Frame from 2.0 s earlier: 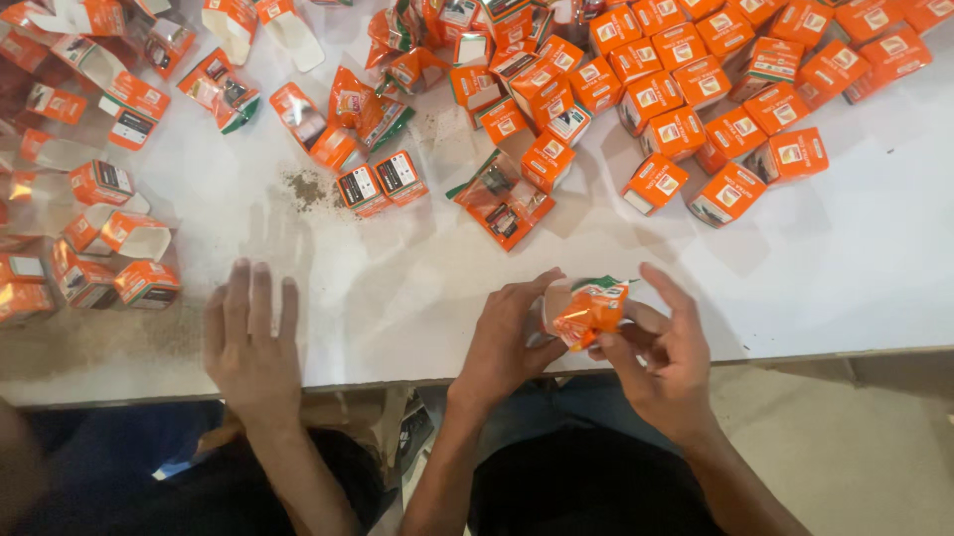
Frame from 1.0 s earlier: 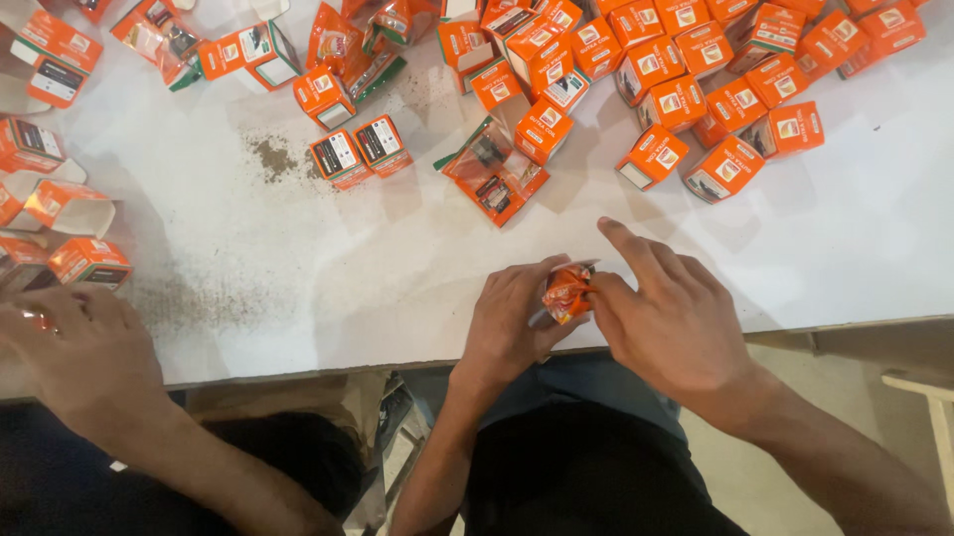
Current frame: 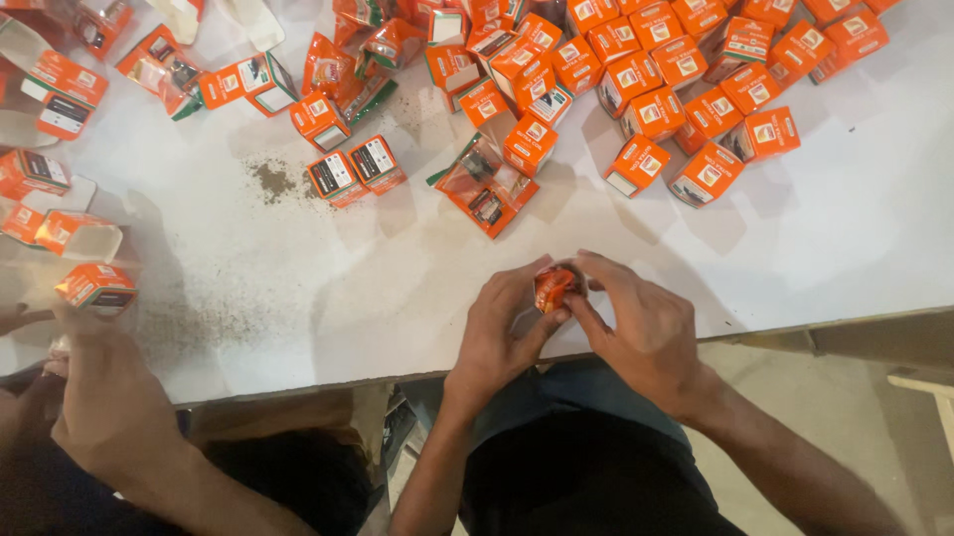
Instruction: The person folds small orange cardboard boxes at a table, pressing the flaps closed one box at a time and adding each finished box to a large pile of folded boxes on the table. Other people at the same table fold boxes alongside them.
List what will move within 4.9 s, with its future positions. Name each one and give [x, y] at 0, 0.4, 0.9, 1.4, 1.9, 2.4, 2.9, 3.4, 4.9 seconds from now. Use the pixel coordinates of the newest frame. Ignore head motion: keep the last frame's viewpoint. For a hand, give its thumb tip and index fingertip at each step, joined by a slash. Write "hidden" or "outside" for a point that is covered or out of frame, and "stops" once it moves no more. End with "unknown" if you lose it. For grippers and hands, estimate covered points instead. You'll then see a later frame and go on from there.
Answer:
small orange cardboard box: [556, 289] [556, 282] [555, 276] [556, 276] [563, 290] [561, 291] [570, 296] [668, 204] [668, 204]
orange and clear plastic packet: [484, 186] [484, 186] [484, 186] [484, 186] [484, 186] [484, 186] [484, 186] [504, 189] [592, 282]
small orange cardboard box: [483, 106] [483, 106] [483, 106] [483, 106] [483, 106] [483, 106] [483, 106] [483, 106] [568, 296]
left hand: [568, 315]/[546, 257] [572, 318]/[541, 243] [558, 306]/[540, 262] [553, 306]/[547, 263] [554, 311]/[554, 292] [563, 311]/[558, 298] [565, 322]/[563, 312] [500, 210]/[490, 164] [582, 315]/[565, 233]
right hand: [571, 289]/[576, 266] [586, 306]/[552, 259] [569, 305]/[576, 259] [568, 309]/[559, 279] [582, 323]/[565, 281] [573, 301]/[567, 287] [586, 328]/[576, 314] [606, 263]/[604, 232] [586, 309]/[612, 262]

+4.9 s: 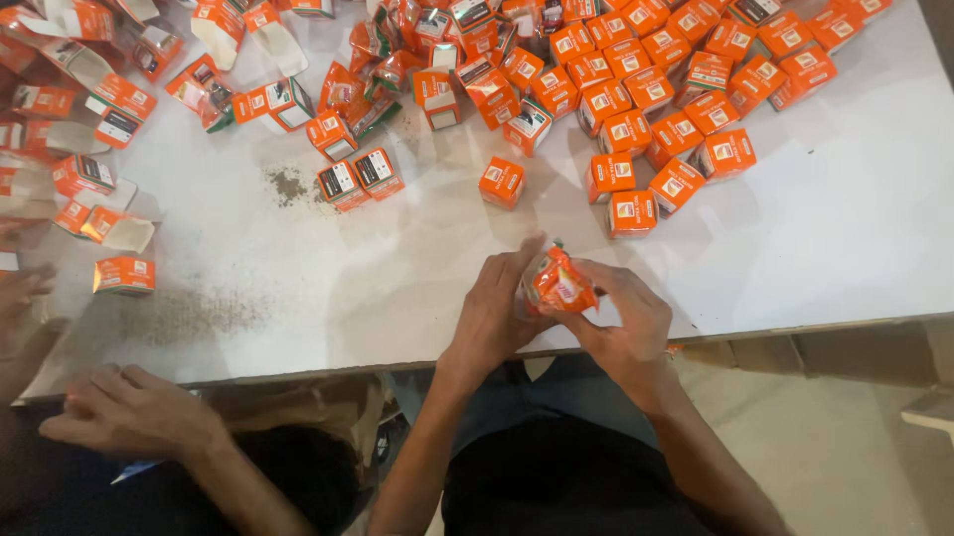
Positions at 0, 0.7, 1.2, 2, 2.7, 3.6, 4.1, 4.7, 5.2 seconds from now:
small orange cardboard box: [634, 213] [634, 213] [634, 213] [634, 213] [634, 213] [634, 213] [634, 213] [640, 165] [647, 153]
orange and clear plastic packet: [560, 281] [545, 293] [537, 298] hidden hidden hidden hidden hidden hidden
small orange cardboard box: [537, 293] [540, 288] [538, 287] [535, 281] [540, 298] [538, 297] [551, 280] [605, 169] [595, 167]
left hand: [557, 317]/[537, 237] [556, 320]/[540, 256] [527, 330]/[535, 259] [533, 313]/[531, 263] [541, 320]/[531, 294] [536, 321]/[529, 305] [555, 321]/[544, 266] [639, 209]/[596, 99] [540, 163]/[472, 86]
right hand: [556, 309]/[578, 262] [553, 287]/[558, 266] [524, 327]/[544, 266] [548, 311]/[548, 273] [552, 324]/[549, 299] [553, 319]/[542, 298] [567, 311]/[563, 267] [631, 195]/[692, 65] [659, 186]/[700, 116]

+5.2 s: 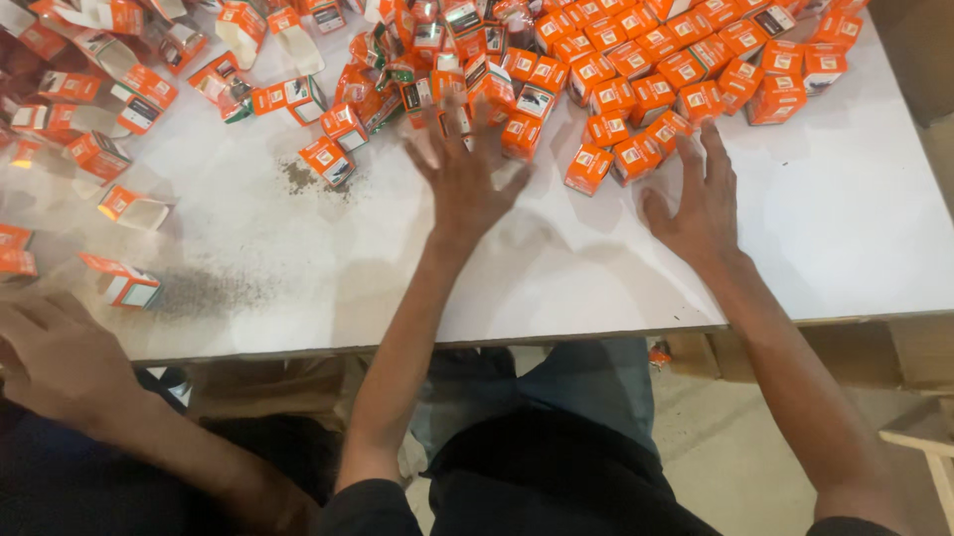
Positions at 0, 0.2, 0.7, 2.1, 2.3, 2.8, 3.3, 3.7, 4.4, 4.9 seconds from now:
left hand: [536, 165]/[477, 89] [511, 191]/[427, 109] [554, 44]/[483, 76] [551, 297]/[532, 231] [548, 300]/[538, 235] [562, 304]/[544, 242] [561, 303]/[546, 242] [553, 298]/[528, 247] [554, 302]/[541, 255] [531, 290]/[539, 252]
right hand: [645, 191]/[682, 127] [630, 199]/[648, 145] [564, 82]/[571, 29] [569, 284]/[571, 243] [562, 308]/[555, 250] [553, 282]/[563, 263] [560, 280]/[550, 257] [548, 279]/[549, 267] [556, 309]/[553, 266] [545, 300]/[547, 270]

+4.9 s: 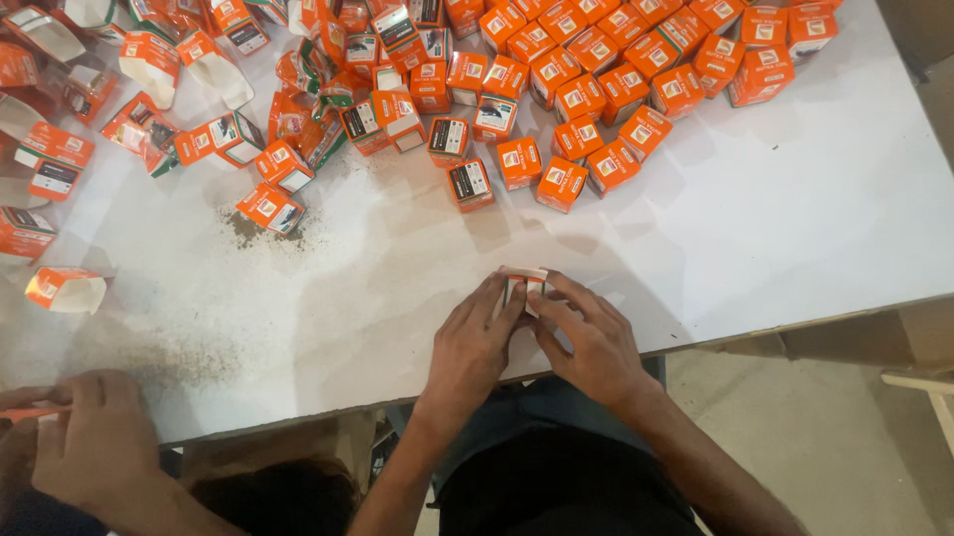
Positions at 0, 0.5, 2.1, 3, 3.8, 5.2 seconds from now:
small orange cardboard box: [525, 293] [524, 304] [641, 34] hidden hidden hidden
small orange cardboard box: hidden hidden hidden hidden outside [405, 290]
left hand: [520, 319]/[523, 280] [525, 317]/[512, 306] [560, 185]/[481, 107] [568, 226]/[533, 158] [500, 167]/[455, 104] [432, 314]/[367, 260]
right hand: [536, 328]/[534, 298] [537, 313]/[540, 304] [631, 61]/[640, 23] unknown

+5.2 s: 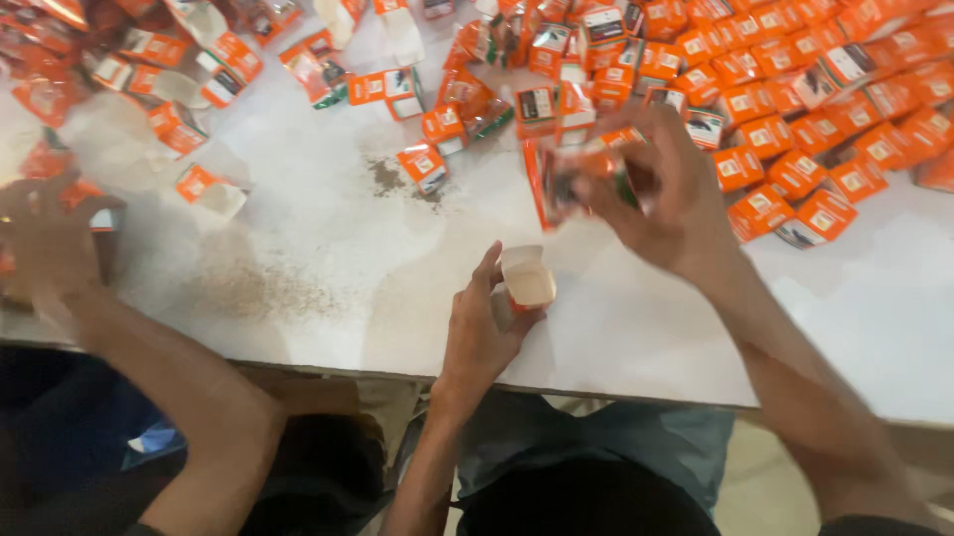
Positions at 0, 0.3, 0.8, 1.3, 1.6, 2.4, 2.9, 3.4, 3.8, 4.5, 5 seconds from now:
small orange cardboard box: [528, 283] [603, 305] [610, 312] [613, 310] [626, 329] [619, 316] [616, 314] [623, 323] [625, 318] [686, 261] [714, 212]
orange and clear plastic packet: [578, 179] [650, 296] [626, 318] [625, 310] [618, 333] [608, 319] hidden hidden hidden hidden hidden
small orange cardboard box: hidden [702, 177] [702, 177] [702, 177] [702, 177] [702, 177] [702, 177] [702, 177] [702, 177] [702, 177] [591, 200]
left hand: [544, 314]/[502, 243] [606, 334]/[587, 273] [603, 339]/[591, 284] [615, 351]/[588, 290] [617, 358]/[607, 300] [612, 349]/[588, 285] [594, 348]/[605, 301] [601, 345]/[600, 322] [611, 347]/[614, 328] [617, 280]/[623, 238] [561, 219]/[567, 195]
right hand: [578, 176]/[606, 134] [644, 305]/[671, 293] [648, 353]/[630, 306] [632, 324]/[631, 290] [613, 333]/[624, 322] [599, 369]/[609, 305] [612, 361]/[611, 318] [619, 357]/[638, 330] [622, 338]/[625, 322] [690, 276]/[692, 265] [680, 254]/[665, 240]

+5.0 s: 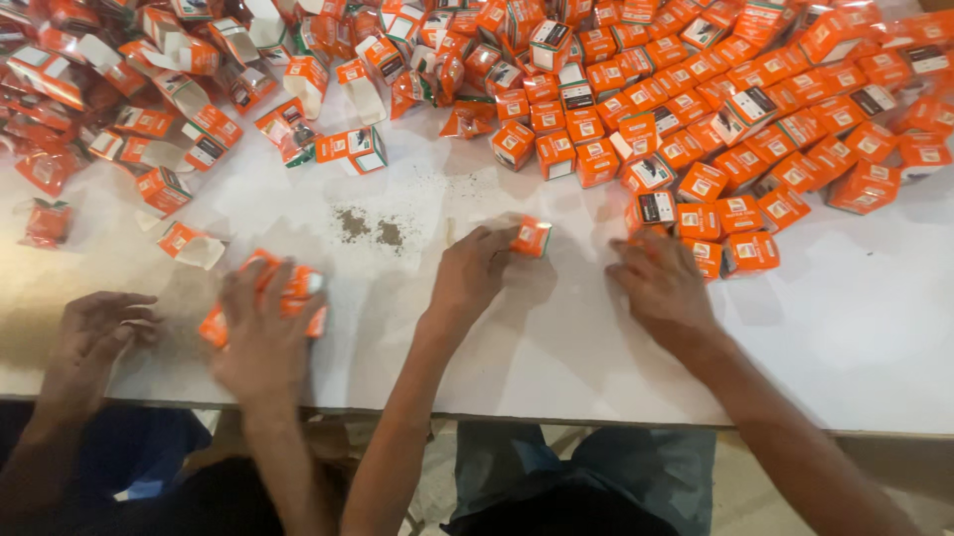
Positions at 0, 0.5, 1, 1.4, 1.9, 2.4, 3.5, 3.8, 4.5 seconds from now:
small orange cardboard box: [528, 237] [494, 302] [520, 325] [559, 334] [553, 328] [551, 329] [568, 328] [565, 320] [569, 336]
orange and clear plastic packet: hidden [432, 75] [525, 233] [561, 344] [551, 338] [546, 332] [560, 330] hidden hidden
left hand: [514, 254]/[517, 232] [529, 333]/[511, 300] [558, 359]/[526, 300] [567, 368]/[558, 289] [561, 360]/[536, 280] [558, 356]/[521, 285] [552, 354]/[550, 308] [547, 354]/[554, 317] [549, 371]/[561, 356]
right hand: [624, 280]/[610, 269] [442, 145]/[423, 81] [529, 240]/[525, 199] [574, 345]/[574, 317] [555, 365]/[554, 327] [543, 331]/[551, 313] [563, 359]/[583, 315] [559, 357]/[566, 318] [572, 377]/[575, 347]

